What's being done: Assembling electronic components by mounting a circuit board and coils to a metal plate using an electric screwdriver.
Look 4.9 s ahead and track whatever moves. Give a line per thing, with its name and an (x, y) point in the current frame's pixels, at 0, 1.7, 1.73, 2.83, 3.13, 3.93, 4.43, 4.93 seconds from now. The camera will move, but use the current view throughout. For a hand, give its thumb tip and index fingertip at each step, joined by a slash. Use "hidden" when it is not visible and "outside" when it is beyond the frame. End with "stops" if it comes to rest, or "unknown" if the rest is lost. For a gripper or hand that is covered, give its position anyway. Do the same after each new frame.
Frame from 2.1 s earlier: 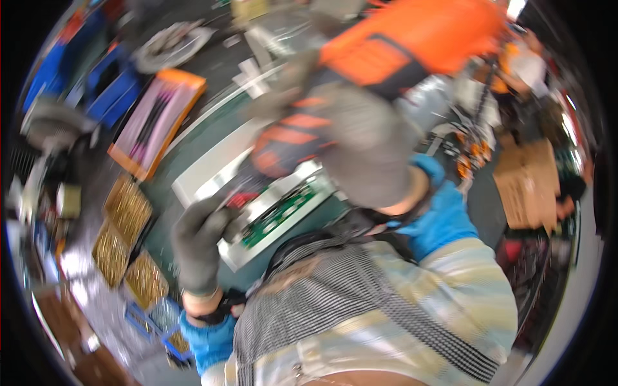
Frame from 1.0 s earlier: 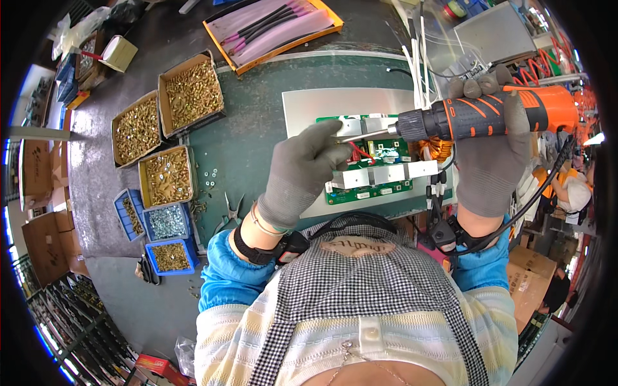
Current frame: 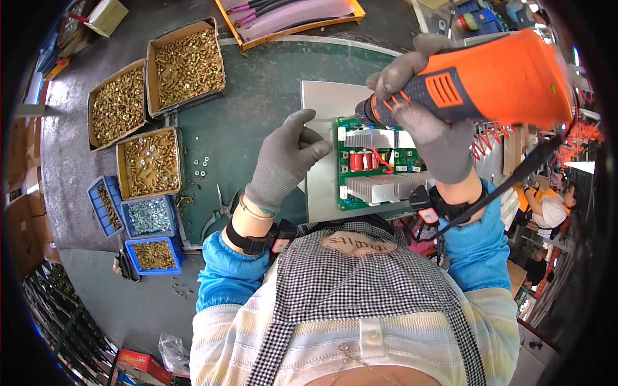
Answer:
orange electric screwdriver: (464, 85) (458, 228) (454, 225) (454, 224) (454, 182) (460, 184) stops
copper coil with sleeved leads: (448, 162) (448, 162) (448, 162) (448, 162) (448, 162) (453, 154) (439, 147) (440, 148)
black cable: hidden (434, 172) (434, 172) (405, 202) (411, 234) stops
left hand: (325, 147)/(310, 117) (351, 196)/(335, 163) (370, 198)/(358, 162) (354, 174)/(353, 167) (339, 182)/(320, 169) (403, 197)/(442, 169) (423, 188)/(429, 173) (443, 187)/(428, 172)
right hand: (394, 112)/(412, 37) (460, 223)/(458, 213) (455, 220)/(451, 212) (453, 223)/(450, 221) (453, 181)/(450, 175) (441, 201)/(440, 196) (445, 180)/(445, 172) (414, 194)/(417, 185)

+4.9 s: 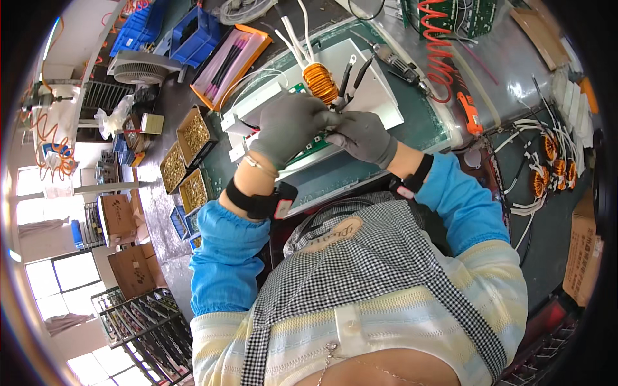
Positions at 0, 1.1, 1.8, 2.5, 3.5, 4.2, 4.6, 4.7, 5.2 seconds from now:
left hand: (335, 114)/(323, 112) (299, 98)/(298, 92) (299, 107)/(286, 101) (291, 103)/(293, 102) (293, 95)/(291, 83) (301, 101)/(288, 92) (297, 101)/(290, 95) (296, 101)/(290, 98) (294, 98)/(292, 94)
right hand: (329, 139)/(331, 129) (334, 126)/(339, 125) (326, 135)/(335, 132) (334, 133)/(330, 119) (319, 116)/(331, 120) (327, 115)/(334, 122) (331, 112)/(339, 119) (331, 109)/(343, 118) (331, 110)/(345, 110)

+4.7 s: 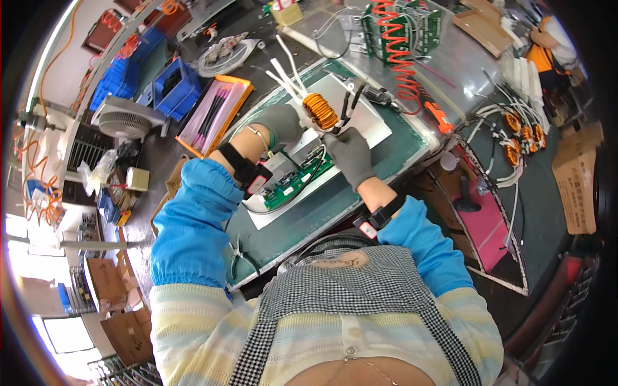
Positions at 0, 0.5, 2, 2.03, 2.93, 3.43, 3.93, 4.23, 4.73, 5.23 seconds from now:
silver pneumatic screwdriver: (378, 96) (378, 96) (378, 63) (378, 64) (391, 82) (434, 18) outside outside (396, 8) (377, 19)
left hand: (291, 134)/(284, 133) (287, 133)/(284, 130) (210, 269)/(208, 271) (211, 268)/(209, 272) (176, 227)/(171, 219) (162, 227)/(163, 227) (151, 232)/(153, 233) (142, 218)/(145, 221) (284, 115)/(300, 108) (296, 106)/(305, 112)
right hand: (325, 136)/(335, 143) (323, 139)/(334, 136) (396, 20)/(390, 7) (398, 24)/(391, 7) (398, 79)/(401, 69) (486, 20)/(467, 12) outside (501, 28)/outside (419, 4)/outside (375, 6)/(357, 0)

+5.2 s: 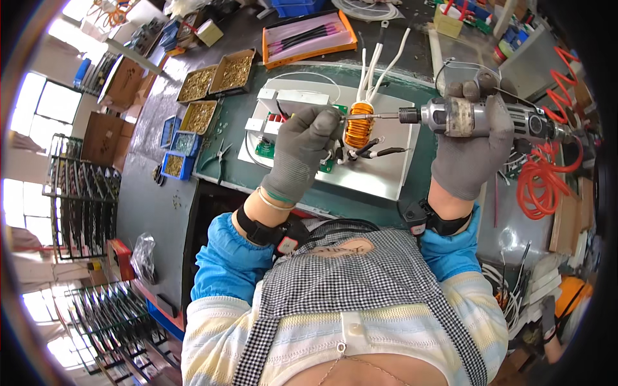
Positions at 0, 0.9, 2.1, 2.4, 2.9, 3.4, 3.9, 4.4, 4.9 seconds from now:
silver pneumatic screwdriver: (483, 118) (424, 82) (365, 55) (346, 49) (350, 48) (359, 49) (346, 54) (324, 51) (323, 38)
small brass screw: (344, 117) (326, 123) hidden hidden hidden hidden hidden hidden hidden
left hand: (329, 109)/(337, 118) (355, 186)/(344, 162) (353, 189)/(353, 182) (355, 185)/(355, 178) (353, 181)/(351, 185) (352, 188)/(346, 171) (350, 185)/(348, 169) (351, 183)/(354, 177) (350, 182)/(352, 173)
right hand: (498, 104)/(489, 78) (417, 71)/(424, 52) (335, 75)/(331, 43) (317, 70)/(316, 48) (320, 61)/(322, 50) (331, 60)/(333, 52) (312, 73)/(315, 60) (301, 75)/(301, 57) (295, 67)/(290, 49)

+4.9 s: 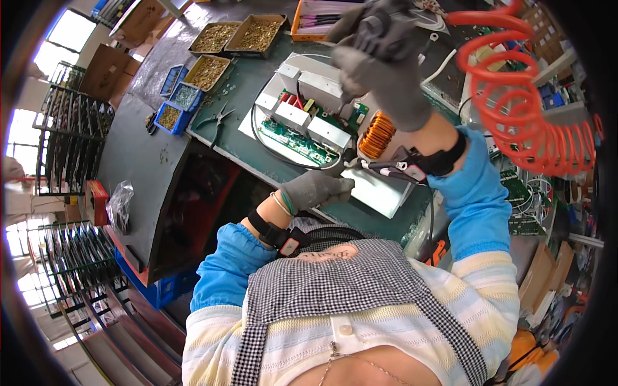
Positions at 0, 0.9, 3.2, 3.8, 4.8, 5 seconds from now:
silver pneumatic screwdriver: (379, 37) (421, 73) (331, 47) (416, 51) (488, 112) (453, 89)
small brass screw: hidden hidden hidden hidden (349, 112) (333, 110)
left hand: (349, 187)/(352, 176) (353, 183)/(358, 166) (350, 186)/(349, 197) (300, 170)/(314, 157) (334, 188)/(340, 179) (338, 180)/(344, 174)
right hand: (336, 57)/(337, 35) (387, 75)/(391, 45) (319, 86)/(312, 63) (387, 59)/outside (491, 93)/(496, 69) (441, 74)/(443, 49)

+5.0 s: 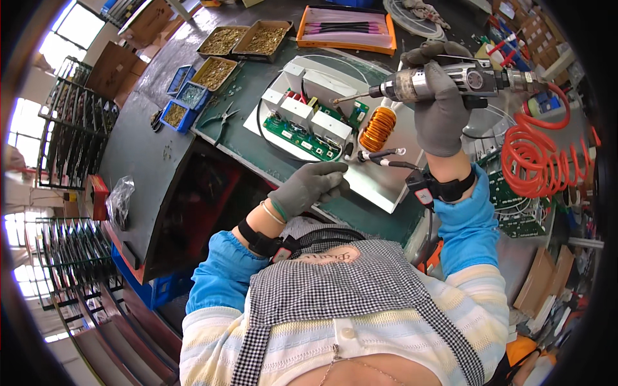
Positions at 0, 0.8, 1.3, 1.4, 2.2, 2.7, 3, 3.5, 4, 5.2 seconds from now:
silver pneumatic screwdriver: (446, 82) (394, 71) (378, 58) (367, 53) (321, 33) (406, 55) (392, 60) (420, 61) (389, 66) (373, 52)
left hand: (339, 176)/(345, 172) (343, 157)/(351, 170) (345, 160)/(350, 176) (345, 160)/(350, 176) (348, 159)/(349, 176) (339, 180)/(339, 160) (342, 179)/(348, 150) (343, 178)/(345, 157) (347, 174)/(350, 157) (348, 178)/(341, 165)
right hand: (434, 68)/(435, 46) (363, 81)/(366, 51) (348, 69)/(347, 48) (342, 67)/(340, 47) (298, 53)/(302, 36) (377, 60)/(370, 42) (364, 80)/(359, 59) (384, 70)/(382, 59) (360, 79)/(361, 55) (344, 66)/(342, 47)

